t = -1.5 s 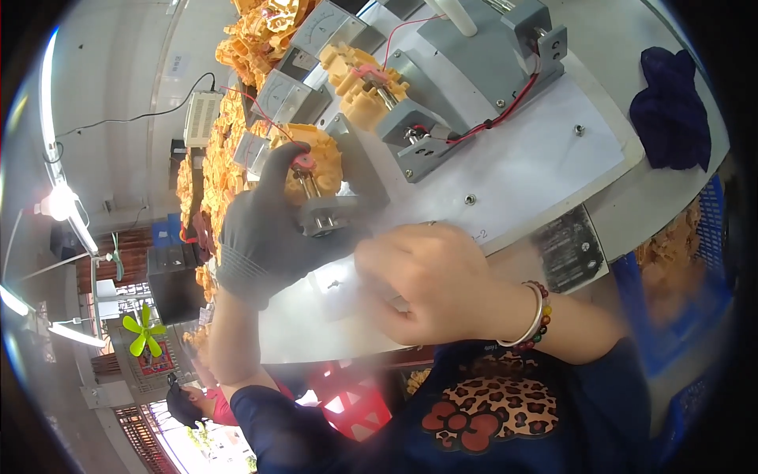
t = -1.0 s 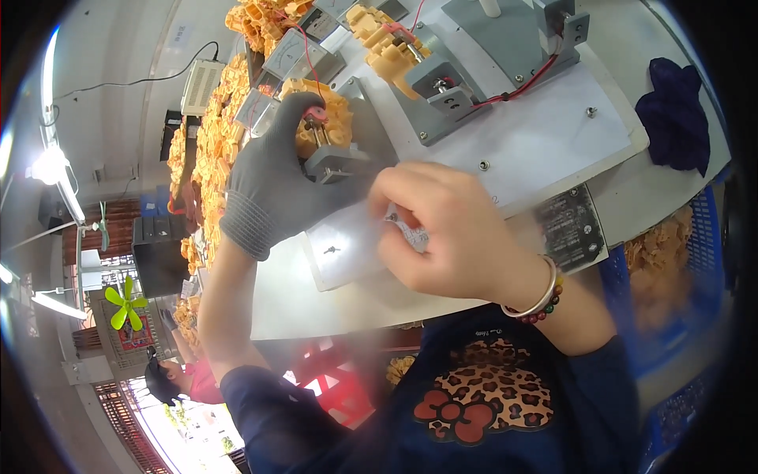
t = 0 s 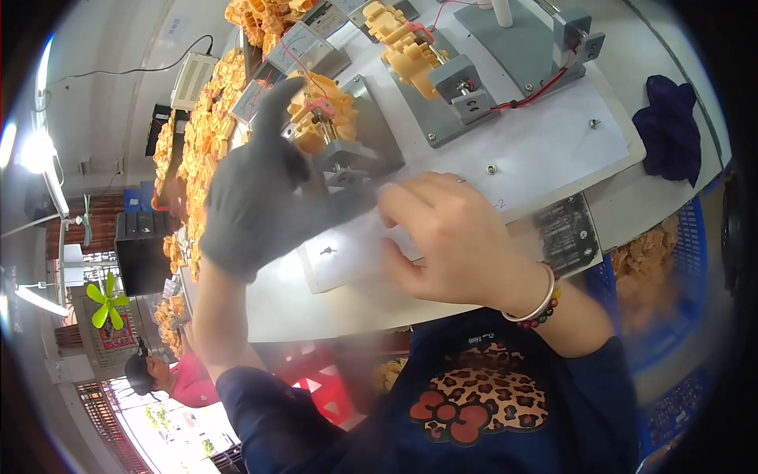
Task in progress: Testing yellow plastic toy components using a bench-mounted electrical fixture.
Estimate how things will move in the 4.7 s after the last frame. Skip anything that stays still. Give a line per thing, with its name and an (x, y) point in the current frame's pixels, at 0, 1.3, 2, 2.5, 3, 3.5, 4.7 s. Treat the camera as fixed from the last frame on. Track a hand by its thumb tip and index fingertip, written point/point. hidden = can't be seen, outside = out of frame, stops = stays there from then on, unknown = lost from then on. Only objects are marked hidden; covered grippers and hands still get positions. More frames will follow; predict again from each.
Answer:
yellow plastic toy gearbox: hidden (217, 257) (224, 241) (248, 199) (277, 171) (229, 282) (515, 5)
yellow plastic toy gearbox: hidden (208, 206) (208, 206) (286, 199) (259, 139) hidden hidden
left hand: (340, 195)/(297, 100) (205, 282)/(201, 302) (220, 248)/(209, 245) (242, 213)/(225, 203) (305, 212)/(267, 190) (211, 277)/(229, 240) outside
right hand: (393, 241)/(402, 230) (564, 212)/(572, 200) (456, 244)/(500, 232) (469, 255)/(490, 251) (574, 292)/(588, 290) (600, 127)/(624, 72) (578, 114)/(591, 62)

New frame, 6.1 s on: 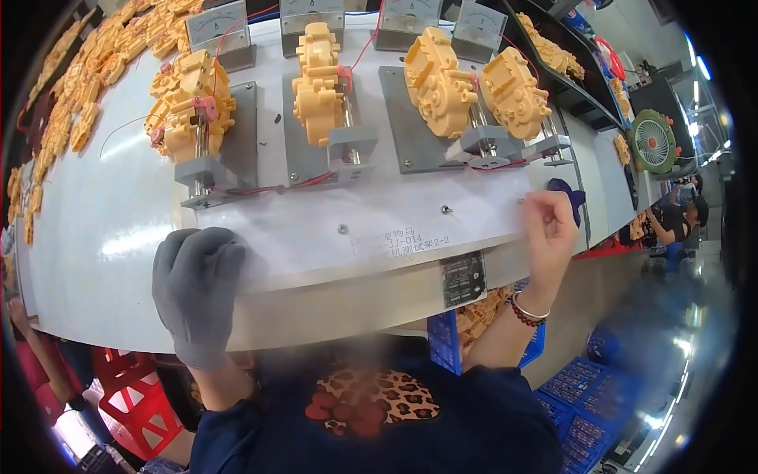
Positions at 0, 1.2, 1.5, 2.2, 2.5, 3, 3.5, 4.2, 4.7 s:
left hand: (228, 251)/(218, 243) (320, 242)/(308, 230) (240, 243)/(231, 235) (238, 239)/(226, 233) (238, 239)/(228, 232) (236, 244)/(225, 241) (331, 224)/(320, 218) (234, 243)/(224, 245) (214, 254)/(218, 239)
right hand: (525, 203)/(530, 201) (459, 213)/(477, 204) (473, 208)/(486, 204) unknown

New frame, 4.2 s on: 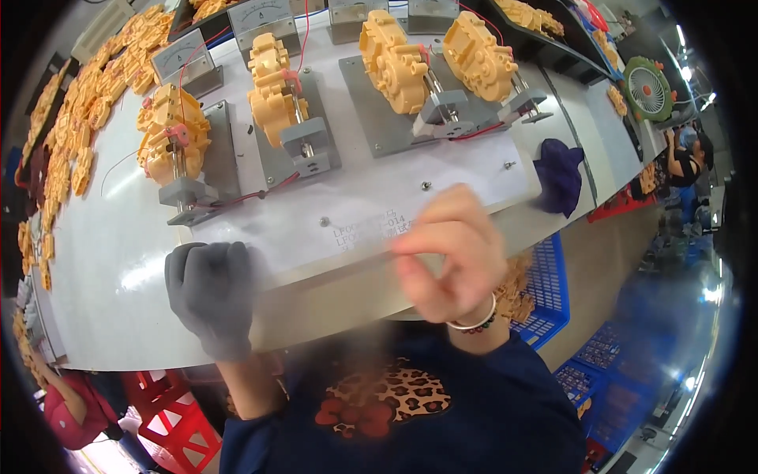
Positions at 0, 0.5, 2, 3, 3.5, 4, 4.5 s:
left hand: (233, 252)/(224, 255) (217, 265)/(218, 251) (170, 126)/(174, 118) (131, 225)/(131, 180) (224, 252)/(222, 245) (228, 262)/(222, 248) (222, 265)/(216, 250)
right hand: (405, 244)/(410, 239) (344, 243)/(347, 232) (231, 303)/(189, 243) (365, 280)/(353, 244) (340, 219)/(336, 202) (343, 232)/(345, 227) (336, 237)/(337, 229)

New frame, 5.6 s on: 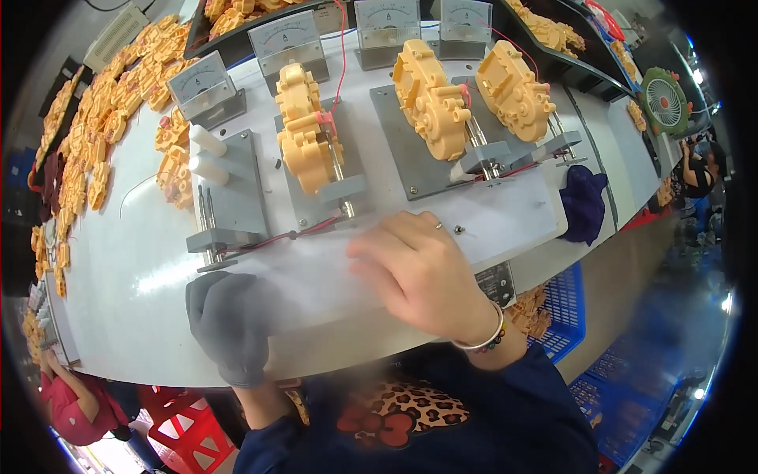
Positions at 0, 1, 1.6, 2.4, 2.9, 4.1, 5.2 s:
yellow plastic toy gearbox: (306, 129) (306, 129) (213, 453) hidden hidden hidden hidden
left hand: (247, 297)/(241, 282) (249, 291)/(227, 269) outside (269, 390)/(266, 382) (266, 311)/(260, 307) stops
right hand: (361, 269)/(360, 255) (358, 288)/(352, 194) (458, 260)/(476, 197) (465, 232)/(469, 221) (467, 249)/(472, 233) (462, 236)/(471, 226) (460, 227)/(465, 216)

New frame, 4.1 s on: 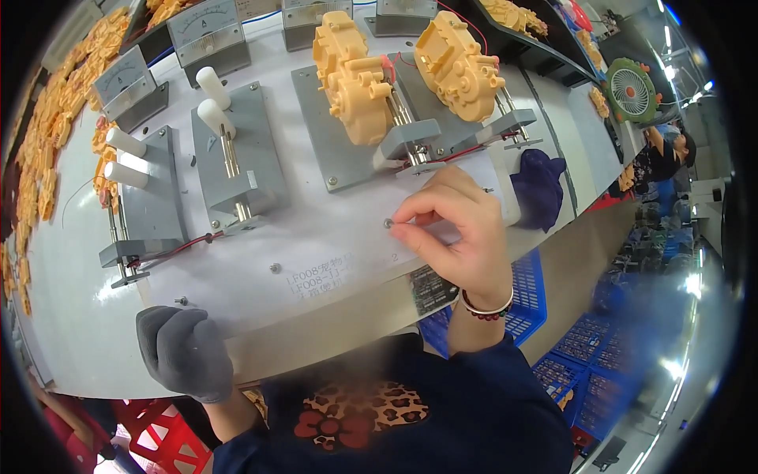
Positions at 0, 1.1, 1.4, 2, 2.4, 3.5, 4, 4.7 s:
left hand: (196, 317)/(191, 312) (198, 318)/(194, 314) (205, 320)/(202, 317) (305, 359)/(287, 343) (199, 302)/(185, 297) (169, 298)/(170, 300) (163, 303)/(164, 304) (215, 170)/(198, 75)
right hand: (396, 228)/(405, 218) (393, 218)/(398, 207) (390, 224)/(429, 146) (335, 233)/(369, 142) (344, 220)/(363, 189) (349, 240)/(365, 228) (351, 225)/(363, 217) (375, 252)/(393, 183)

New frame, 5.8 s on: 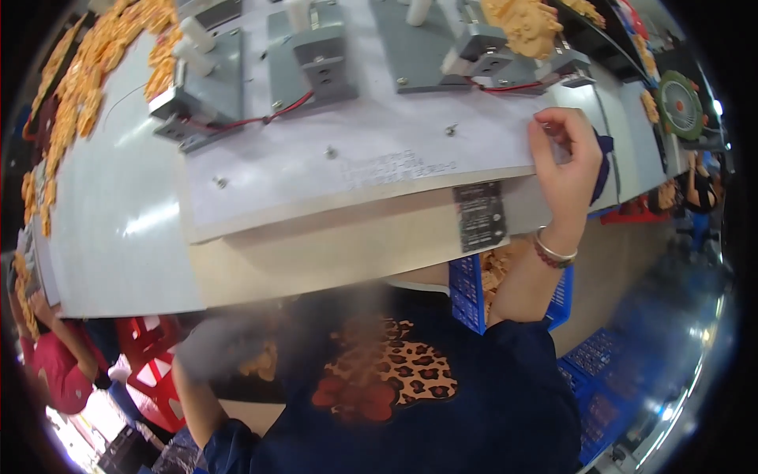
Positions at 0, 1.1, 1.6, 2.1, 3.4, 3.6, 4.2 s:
yellow plastic toy gearbox: (521, 24) (521, 24) (521, 24) (521, 24) (166, 358) (223, 391) hidden
right hand: (536, 121)/(545, 119) (531, 132)/(536, 133) (520, 125)/(533, 123) (519, 120)/(533, 111) (631, 142)/(653, 111) (637, 149)/(649, 118) (512, 239)/(520, 221)

